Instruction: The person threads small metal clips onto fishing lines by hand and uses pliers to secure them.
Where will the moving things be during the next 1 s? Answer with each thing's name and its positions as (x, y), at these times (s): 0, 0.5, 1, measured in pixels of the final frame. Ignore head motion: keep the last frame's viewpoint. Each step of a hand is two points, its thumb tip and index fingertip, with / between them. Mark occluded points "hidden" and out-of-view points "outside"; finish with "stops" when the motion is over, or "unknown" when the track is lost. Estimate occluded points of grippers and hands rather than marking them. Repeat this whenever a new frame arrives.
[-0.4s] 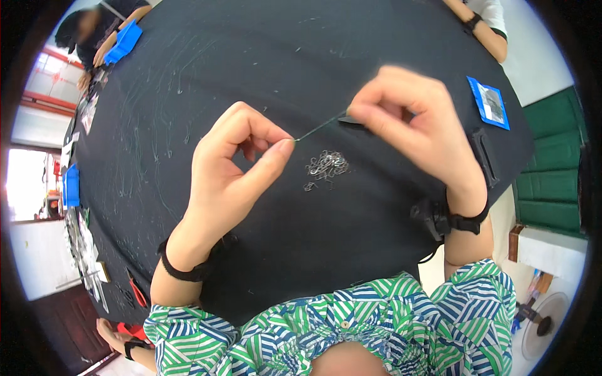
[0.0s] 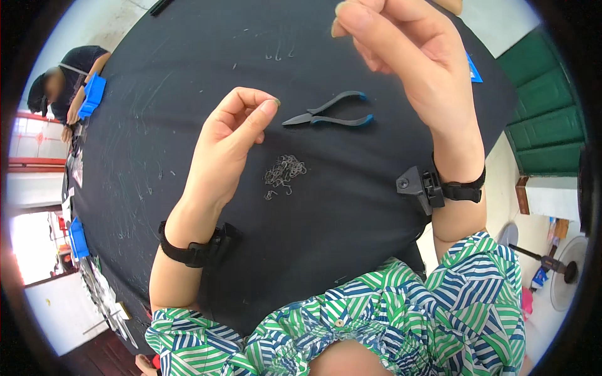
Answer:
thin green fishing line with small metal clip: (307, 68) (345, 104) (336, 84)
left hand: (271, 105)/(275, 108) (317, 127)/(325, 131) (301, 112)/(306, 118)
right hand: (346, 21)/(344, 32) (381, 27)/(364, 37) (414, 23)/(398, 34)

